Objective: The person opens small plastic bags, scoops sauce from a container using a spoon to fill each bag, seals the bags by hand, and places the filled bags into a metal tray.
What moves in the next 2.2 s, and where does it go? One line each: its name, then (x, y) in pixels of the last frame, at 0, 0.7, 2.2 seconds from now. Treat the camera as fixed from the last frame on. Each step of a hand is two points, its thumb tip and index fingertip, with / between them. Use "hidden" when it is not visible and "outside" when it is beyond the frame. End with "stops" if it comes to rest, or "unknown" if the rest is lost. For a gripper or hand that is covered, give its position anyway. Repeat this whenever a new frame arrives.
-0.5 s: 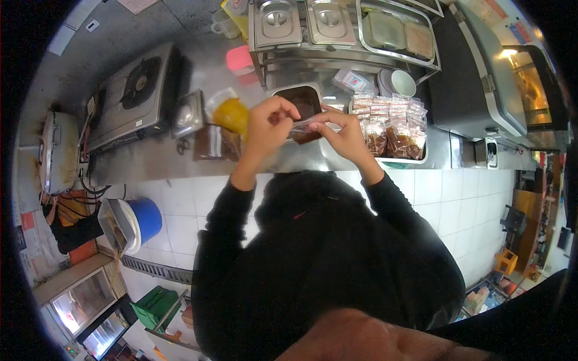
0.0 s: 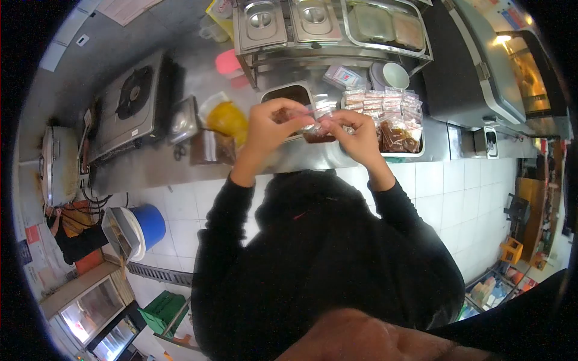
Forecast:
small clear bag of brown sauce: (318, 129) (367, 137) (373, 137)
left hand: (306, 115)/(304, 114) (358, 127)/(355, 122) (321, 114)/(315, 100)
right hand: (325, 123)/(322, 122) (379, 134)/(377, 134) (383, 131)/(384, 123)

